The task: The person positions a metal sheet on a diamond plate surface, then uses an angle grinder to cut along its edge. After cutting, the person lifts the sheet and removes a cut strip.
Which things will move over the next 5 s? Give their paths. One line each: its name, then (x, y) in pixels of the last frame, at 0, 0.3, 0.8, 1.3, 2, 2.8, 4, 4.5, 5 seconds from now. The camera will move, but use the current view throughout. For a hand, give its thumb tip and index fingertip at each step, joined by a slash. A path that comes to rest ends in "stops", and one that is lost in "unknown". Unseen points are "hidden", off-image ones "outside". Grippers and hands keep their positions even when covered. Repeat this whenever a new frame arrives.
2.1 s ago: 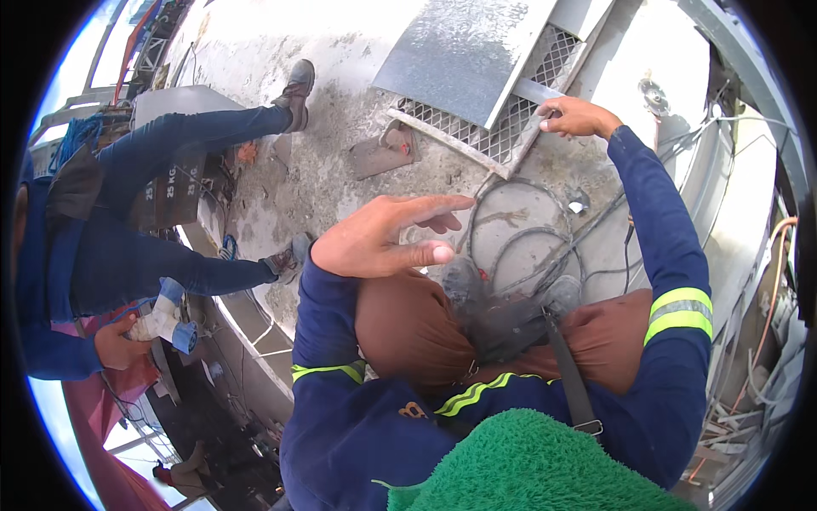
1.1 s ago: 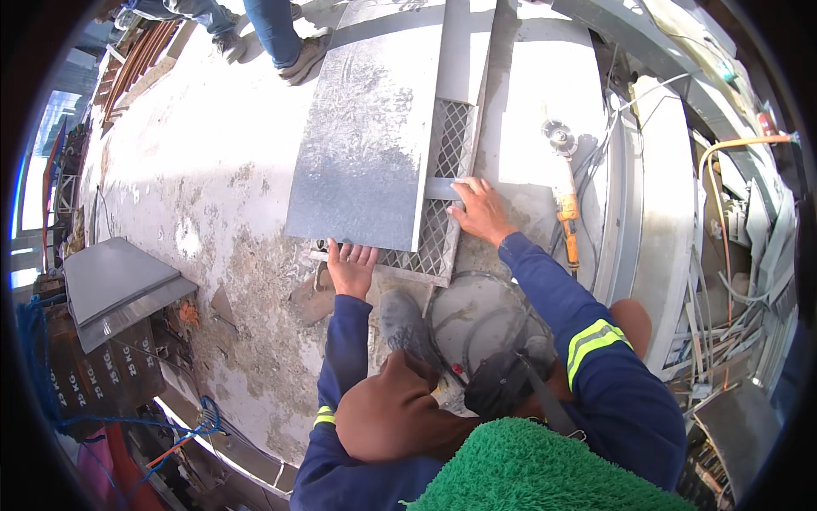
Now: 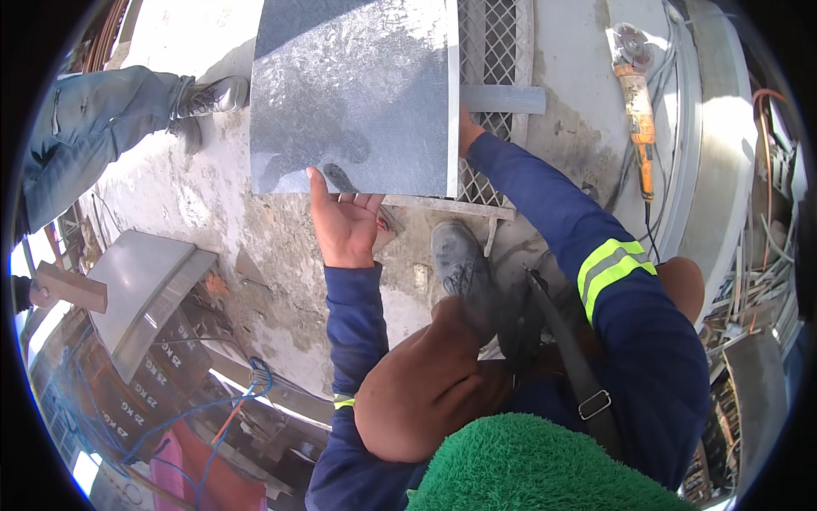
large dark gray sheet: (355, 77) (363, 80) (355, 107) (358, 128) (362, 131) (385, 144) (396, 64) stops
narrow gray strip: (502, 100) (502, 100) (474, 92) (478, 159) (402, 200) hidden (493, 158) stops
orange angle grinder: (637, 109) (637, 109) (637, 109) (637, 109) (637, 109) (637, 109) (636, 102) (653, 113) (508, 310)
left hand: (312, 168)/(339, 181) (321, 163)/(346, 177) (313, 164)/(339, 173) (319, 159)/(339, 177) (326, 157)/(349, 166) (355, 163)/(369, 158) (417, 269)/(426, 264) (480, 249)/(462, 225) (445, 291)/(464, 212)
right hand: (410, 120)/(400, 97) (439, 136)/(428, 117) (480, 113)/(481, 81) (471, 178)/(479, 143) (422, 223)/(412, 190) (466, 168)/(458, 135) (636, 156)/(651, 147) (659, 159)/(661, 145) (579, 264)/(563, 257)

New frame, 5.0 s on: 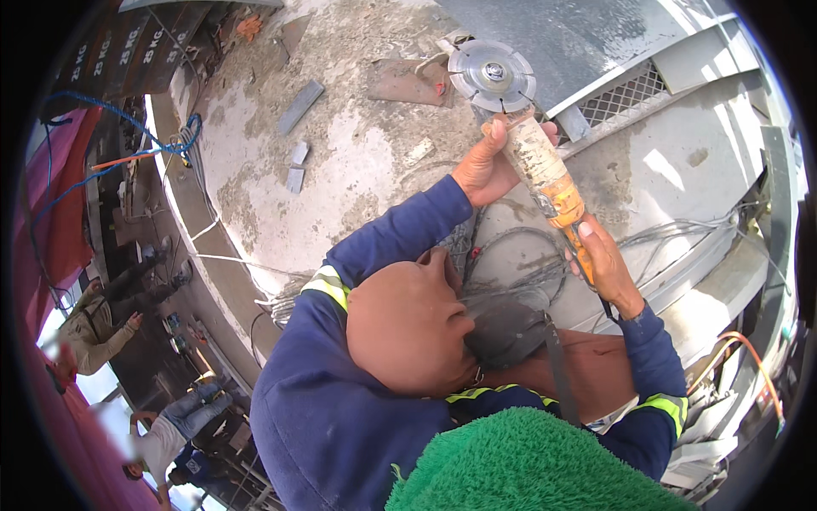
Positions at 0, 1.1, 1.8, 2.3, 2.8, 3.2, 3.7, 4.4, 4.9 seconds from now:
orange angle grinder: (543, 172) (453, 150) (671, 139) hidden (722, 291) (589, 190) (569, 195) (567, 209) (568, 207)
left hand: (495, 127)/(540, 116) (397, 121)/(425, 107) outside unknown
right hand: (586, 223)/(562, 222) (475, 189)/(460, 185) (581, 165)/(543, 138) (750, 295)/(720, 231) (644, 234)/(606, 197) (536, 193)/(522, 178) (525, 193)/(516, 174) (518, 211)/(514, 183) (518, 209)/(514, 179)

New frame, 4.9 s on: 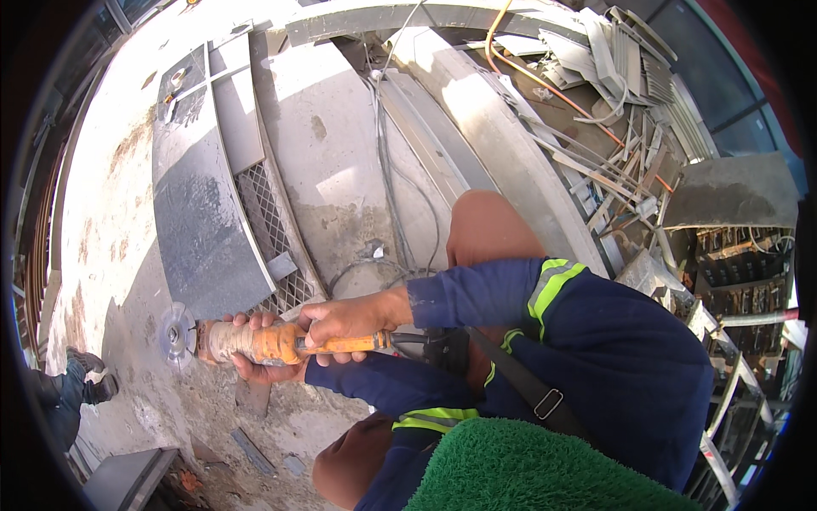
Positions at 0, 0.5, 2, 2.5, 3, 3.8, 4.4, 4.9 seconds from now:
orange angle grinder: (253, 342) (251, 341) (254, 338) (253, 336) (257, 333) (263, 328) (269, 348) (262, 366)
left hand: (234, 360)/(222, 318) (233, 358)/(223, 316) (235, 353)/(226, 311) (234, 353)/(225, 311) (236, 350)/(228, 306) (243, 344)/(236, 303) (253, 359)/(246, 331) (243, 378)/(238, 352)
right hand: (307, 345)/(300, 338) (305, 348)/(303, 339) (307, 340)/(306, 337) (308, 342)/(305, 337) (308, 341)/(308, 334) (318, 330)/(316, 318) (318, 336)/(329, 332) (287, 350)/(292, 344)

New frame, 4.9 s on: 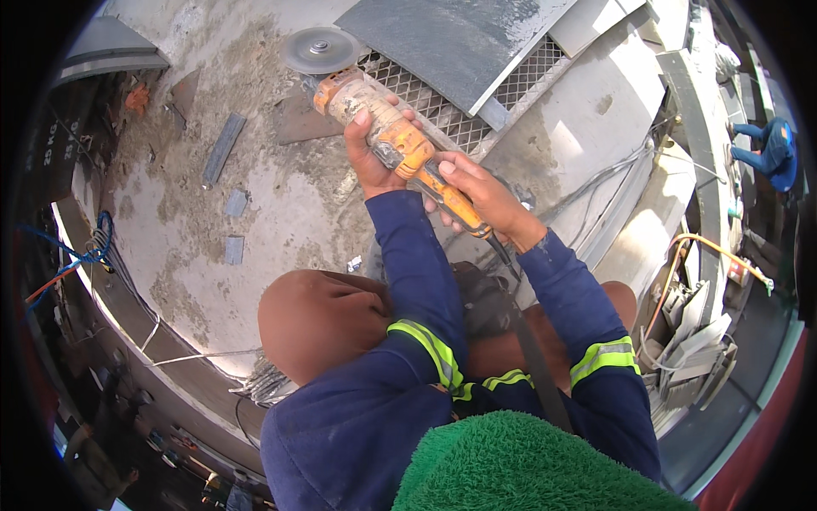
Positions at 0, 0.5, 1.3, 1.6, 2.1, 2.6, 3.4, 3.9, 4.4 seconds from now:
orange angle grinder: (387, 134) (367, 123) (359, 85) (362, 84) (369, 83) (374, 87) (374, 84) (377, 89) (378, 90)
left hand: (361, 115)/(381, 92) (347, 110)/(359, 93) (346, 67)/(344, 64) (350, 66)/(347, 64) (360, 66)/(353, 64) (366, 69)/(361, 67) (359, 76)/(355, 71) (367, 80)/(357, 72) (368, 80)/(358, 72)
right hand: (439, 168)/(428, 161) (417, 184)/(427, 160) (386, 133)/(409, 132) (388, 131)/(409, 132) (394, 133)/(415, 136) (400, 136)/(419, 141) (396, 129)/(413, 135) (402, 137)/(420, 144) (403, 135)/(424, 145)

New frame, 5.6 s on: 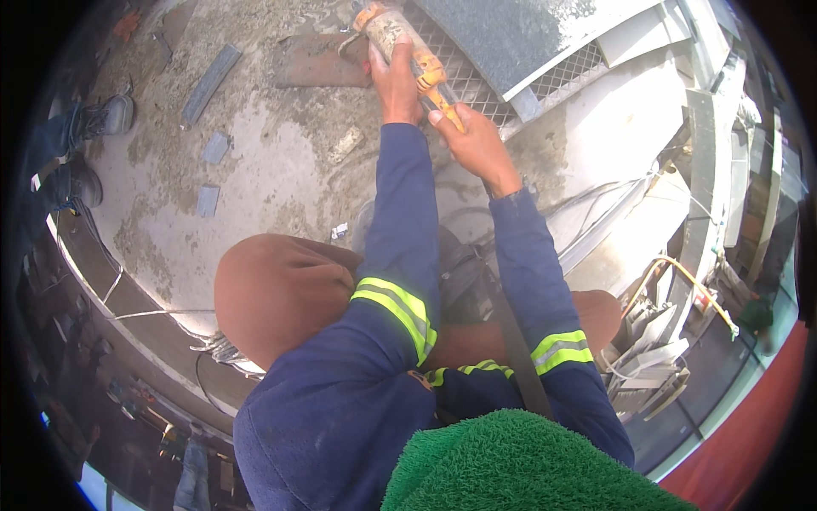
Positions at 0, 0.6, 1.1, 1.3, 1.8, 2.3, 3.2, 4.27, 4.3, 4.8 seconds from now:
orange angle grinder: (408, 54) (404, 44) (404, 38) (406, 45) (406, 46) (409, 48) (409, 47) (409, 50) (410, 51) (413, 56)
right hand: (432, 114)/(446, 128) (428, 103)/(437, 119) (428, 96)/(437, 113) (430, 104)/(441, 121) (430, 105)/(440, 123) (432, 107)/(441, 117) (431, 104)/(440, 118) (429, 111)/(439, 124) (430, 113)/(441, 126) (436, 121)/(444, 129)

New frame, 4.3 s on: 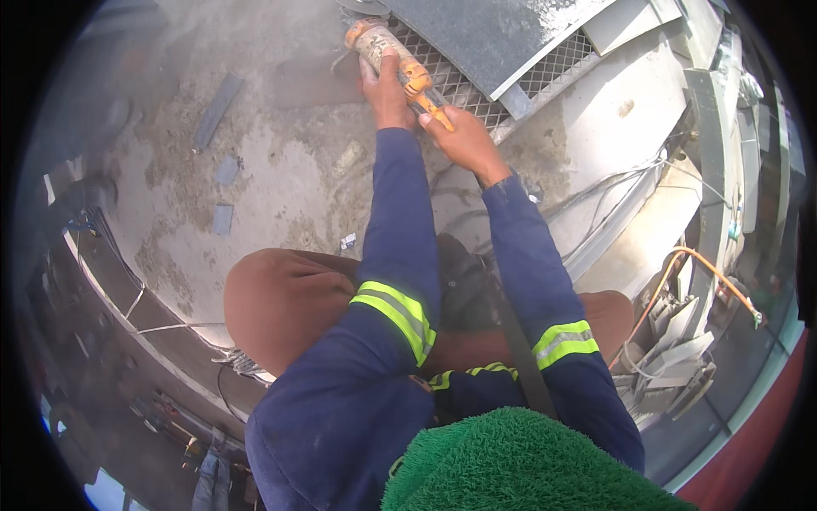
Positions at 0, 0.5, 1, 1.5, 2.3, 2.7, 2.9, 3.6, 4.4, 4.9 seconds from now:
orange angle grinder: (397, 60) (400, 64) (394, 53) (400, 65) (400, 60) (404, 66) (406, 68) (402, 65) (409, 73) (409, 76)
left hand: (389, 53)/(375, 42) (395, 57)/(380, 45) (391, 44)/(379, 34) (397, 55)/(379, 45) (395, 52)/(382, 41) (398, 55)/(382, 44) (401, 60)/(386, 46) (398, 54)/(380, 43) (405, 63)/(381, 51) (405, 65)/(383, 52)
right hand: (422, 117)/(436, 129) (429, 124)/(440, 132) (424, 107)/(436, 118) (428, 122)/(440, 129) (428, 115)/(442, 123) (432, 122)/(445, 130) (435, 126)/(448, 135) (430, 120)/(443, 131) (437, 128)/(446, 136) (436, 131)/(447, 140)

